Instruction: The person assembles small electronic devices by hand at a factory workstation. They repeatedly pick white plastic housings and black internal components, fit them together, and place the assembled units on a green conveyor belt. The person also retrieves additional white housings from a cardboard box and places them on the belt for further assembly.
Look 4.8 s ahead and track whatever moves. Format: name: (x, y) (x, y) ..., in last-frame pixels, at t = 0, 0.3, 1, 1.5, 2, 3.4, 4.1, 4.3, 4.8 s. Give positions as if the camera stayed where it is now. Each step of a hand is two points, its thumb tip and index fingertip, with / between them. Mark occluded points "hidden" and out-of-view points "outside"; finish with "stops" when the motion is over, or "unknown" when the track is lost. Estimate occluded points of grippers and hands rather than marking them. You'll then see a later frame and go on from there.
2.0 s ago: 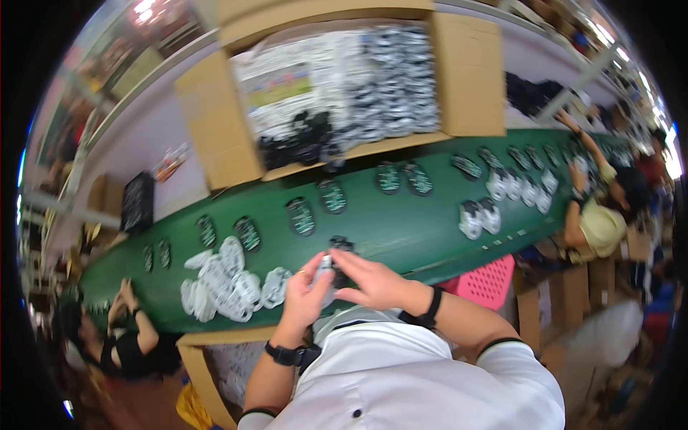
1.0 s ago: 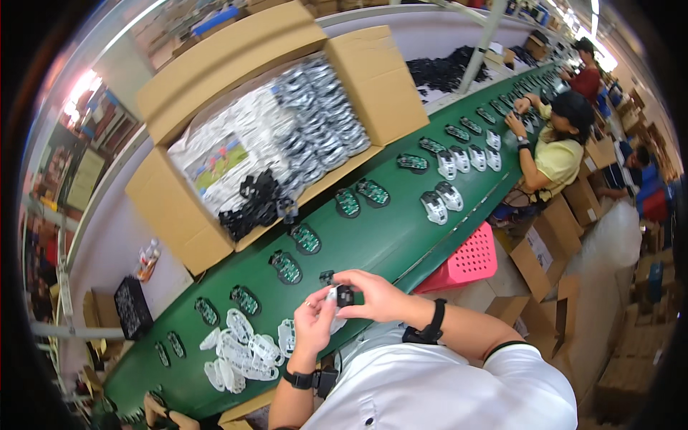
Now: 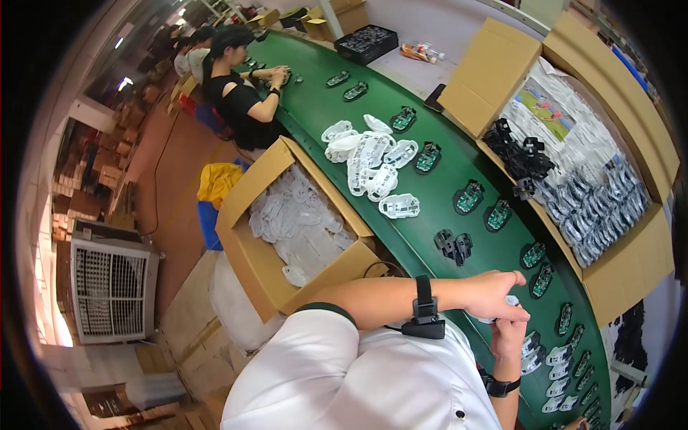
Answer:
white plastic mouse housing: (510, 302) (511, 275) (474, 293) (476, 280) (491, 273) (545, 292) stops
white plastic mouse housing: (399, 205) (399, 205) (399, 205) (399, 205) (399, 205) (441, 214) (484, 249) (483, 265) (484, 260)
black plastic button component: (491, 290) (491, 292) (489, 298) (489, 292) (506, 282) (553, 288) stops
black plastic button component: hidden hidden hidden hidden hidden (467, 258) (504, 256) (501, 273) (505, 256)
left hand: (520, 316)/(519, 278) (520, 283)/(518, 254) (479, 285)/(495, 270) (471, 289)/(490, 259) (475, 280)/(494, 266) (440, 220)/(441, 208) (478, 267)/(488, 245) (478, 290)/(490, 261) (492, 252)/(491, 248)
right hand: (498, 318)/(502, 302) (493, 301)/(521, 268) (456, 305)/(469, 284) (453, 297)/(462, 284) (474, 288)/(504, 266) (471, 272)/(462, 246) (472, 274)/(501, 252) (468, 282)/(481, 265) (488, 266)/(494, 254)

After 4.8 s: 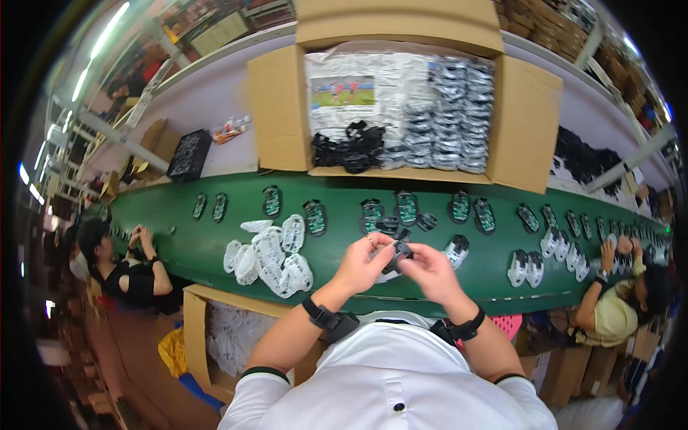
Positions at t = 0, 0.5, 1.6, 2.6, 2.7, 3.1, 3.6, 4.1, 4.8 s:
white plastic mouse housing: (389, 269) (465, 257) (497, 257) stops
white plastic mouse housing: (298, 273) (298, 273) (339, 259) (374, 274) (372, 268) (375, 280) (459, 258) stops
white plastic mouse housing: hidden hidden (314, 254) (314, 254) (314, 254) (314, 254) (321, 254) (330, 253) (377, 260)
black plastic button component: (401, 252) (476, 243) (498, 242) stops
black plastic button component: hidden hidden (406, 256) (388, 269) (387, 265) (381, 268) (461, 243) stops
black plastic button component: hidden hidden hidden (415, 247) (415, 247) (415, 247) (421, 250) (427, 260) (423, 263)
left hand: (395, 249)/(394, 246) (357, 245)/(343, 231) (356, 270)/(344, 247) (402, 282)/(396, 259) (393, 271)/(389, 257) (390, 254)/(385, 261) (345, 266)/(335, 256) (339, 260)/(322, 248) (381, 269)/(381, 248)
right hand: (402, 262)/(400, 247) (488, 238)/(486, 238) (427, 265)/(432, 245) (392, 288)/(395, 268) (389, 283)/(392, 264) (401, 266)/(398, 263) (435, 257)/(433, 242) (429, 265)/(436, 258) (419, 277)/(427, 254)

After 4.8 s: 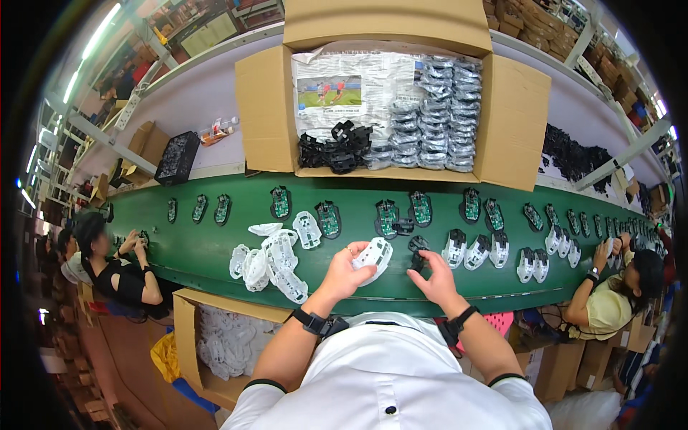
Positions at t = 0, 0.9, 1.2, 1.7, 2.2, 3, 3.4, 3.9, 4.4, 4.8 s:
white plastic mouse housing: (372, 259) (383, 274) (380, 284) (423, 287) stops
white plastic mouse housing: (307, 229) (307, 229) (307, 229) (307, 229) (326, 250) (327, 275) (327, 284) (331, 288) (387, 279) (416, 275)
pile of white plastic housings: (269, 263) (269, 263) (269, 263) (269, 263) (269, 263) (269, 263) (269, 263) (269, 263) (263, 270) (230, 257)
black plastic button component: (417, 261) (400, 274) (391, 269) (432, 270) (439, 269) stops
black plastic button component: (417, 244) (417, 244) (417, 244) (417, 244) (379, 260) (336, 271) (343, 279) (351, 274) (400, 260) (412, 257)
left hand: (374, 269)/(373, 247) (396, 278)/(389, 265) (390, 254)/(384, 261) (346, 252)/(335, 231) (326, 270)/(326, 254) (350, 266)/(348, 250) (379, 289)/(361, 242) (369, 259)/(367, 262) (349, 289)/(339, 258) (275, 275)/(271, 254)
right hand: (412, 275)/(419, 252) (385, 287)/(386, 269) (395, 271)/(392, 268) (441, 265)/(445, 255) (392, 265)/(394, 259) (369, 287)/(372, 250) (369, 294)/(367, 263) (379, 276)/(377, 268) (421, 257)/(423, 250) (425, 239)/(427, 225)

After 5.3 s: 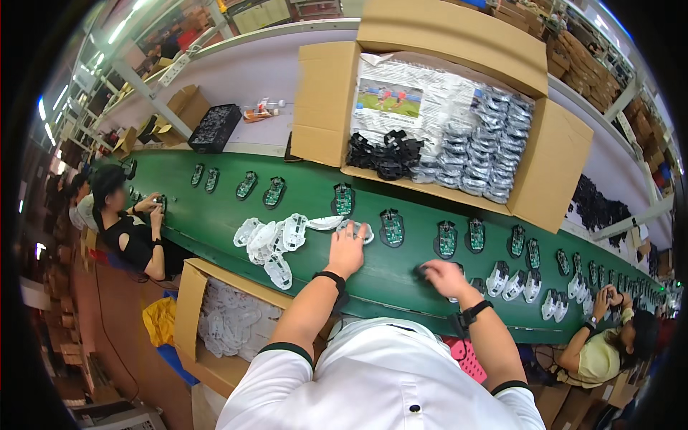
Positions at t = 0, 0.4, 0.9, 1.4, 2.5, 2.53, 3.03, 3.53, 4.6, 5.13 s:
white plastic mouse housing: (359, 230) (359, 259) (360, 260) (409, 272) (400, 292) (400, 293) (431, 273) (457, 275) stops
white plastic mouse housing: (325, 223) (325, 223) (325, 223) (325, 223) (325, 223) (325, 223) (325, 223) (325, 223) (308, 248) (283, 228)
pile of white plastic housings: (271, 243) (271, 243) (271, 243) (271, 243) (271, 243) (271, 243) (280, 246) (241, 230) (252, 244) (252, 244)
black plastic button component: (421, 272) (416, 278) (426, 273) (425, 271) (408, 282) (408, 282) (443, 258) (470, 265) stops
bunch of black plastic components: hidden hidden hidden hidden hidden hidden hidden (376, 144) (369, 193) (325, 236)
left hand: (359, 248)/(363, 225) (354, 265)/(357, 246) (363, 272)/(349, 248) (410, 282)/(410, 257) (406, 262)/(399, 278) (407, 262)/(399, 278) (329, 273)/(327, 250) (274, 249)/(266, 237) (332, 278)/(333, 256) (315, 257)/(311, 237)
right hand: (431, 270)/(427, 265) (405, 286)/(409, 265) (416, 282)/(425, 264) (414, 291)/(425, 259) (418, 282)/(413, 279) (418, 281)/(413, 280) (437, 271)/(447, 249) (393, 182)/(400, 152) (400, 211)/(395, 197) (387, 227)/(382, 209)

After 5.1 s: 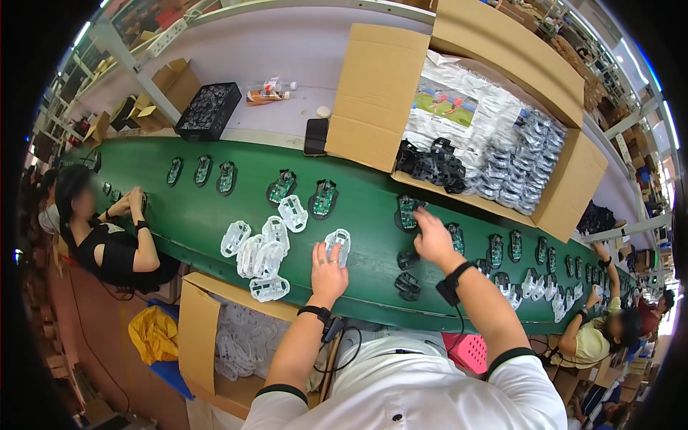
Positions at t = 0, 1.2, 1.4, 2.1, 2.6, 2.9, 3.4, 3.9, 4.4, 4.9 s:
white plastic mouse housing: (337, 247) (354, 308) (382, 324) (422, 284) (356, 258) (336, 269) (359, 279) (367, 295) (357, 277) (406, 295)
black plastic button component: hidden (453, 173) (442, 175) (450, 254) (425, 281) (425, 281) (427, 283) (426, 287) (424, 291) (421, 299)
silver-grey plastic cover: hidden hidden hidden (460, 219) (438, 232) (435, 238) (470, 171) stops
left hand: (340, 265)/(337, 244) (339, 314)/(326, 303) (366, 329)/(354, 318) (407, 292)/(403, 277) (333, 249)/(328, 258) (314, 259)/(311, 265) (354, 279)/(342, 270) (348, 295)/(348, 278) (346, 272)/(329, 263) (389, 285)/(381, 270)
right hand: (421, 233)/(415, 214) (437, 193)/(442, 161) (430, 186)/(432, 168) (438, 255)/(442, 242) (435, 251)/(438, 235) (446, 237)/(445, 224) (428, 277)/(425, 257) (374, 274)/(380, 249) (424, 294)/(444, 270) (421, 308)/(422, 287)

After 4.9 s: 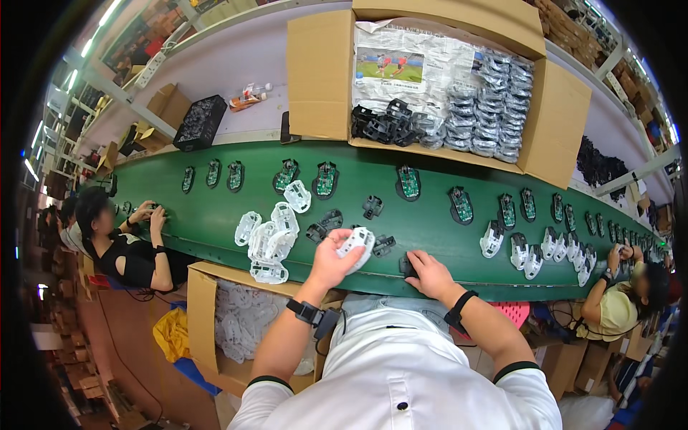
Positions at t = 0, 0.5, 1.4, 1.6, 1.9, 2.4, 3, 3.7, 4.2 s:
white plastic mouse housing: (356, 247) (373, 256) (380, 263) (384, 262) (387, 261) (390, 248) (401, 250) (409, 257) (454, 243)
black plastic button component: (409, 266) (412, 268) (421, 270) (418, 270) (432, 247) (413, 252) (418, 245) (420, 250) (467, 231)
left hand: (361, 249)/(354, 235) (380, 260)/(373, 246) (388, 264)/(382, 254) (390, 265)/(385, 254) (392, 265)/(388, 253) (401, 257)/(395, 239) (416, 259)/(409, 239) (416, 237)/(414, 238) (334, 256)/(331, 229)
right hand: (411, 276)/(409, 253) (410, 281)/(405, 264) (415, 282)/(417, 267) (412, 283)/(414, 269) (427, 254)/(435, 239) (409, 272)/(417, 242) (407, 269)/(418, 235) (424, 263)/(423, 251) (474, 229)/(480, 222)

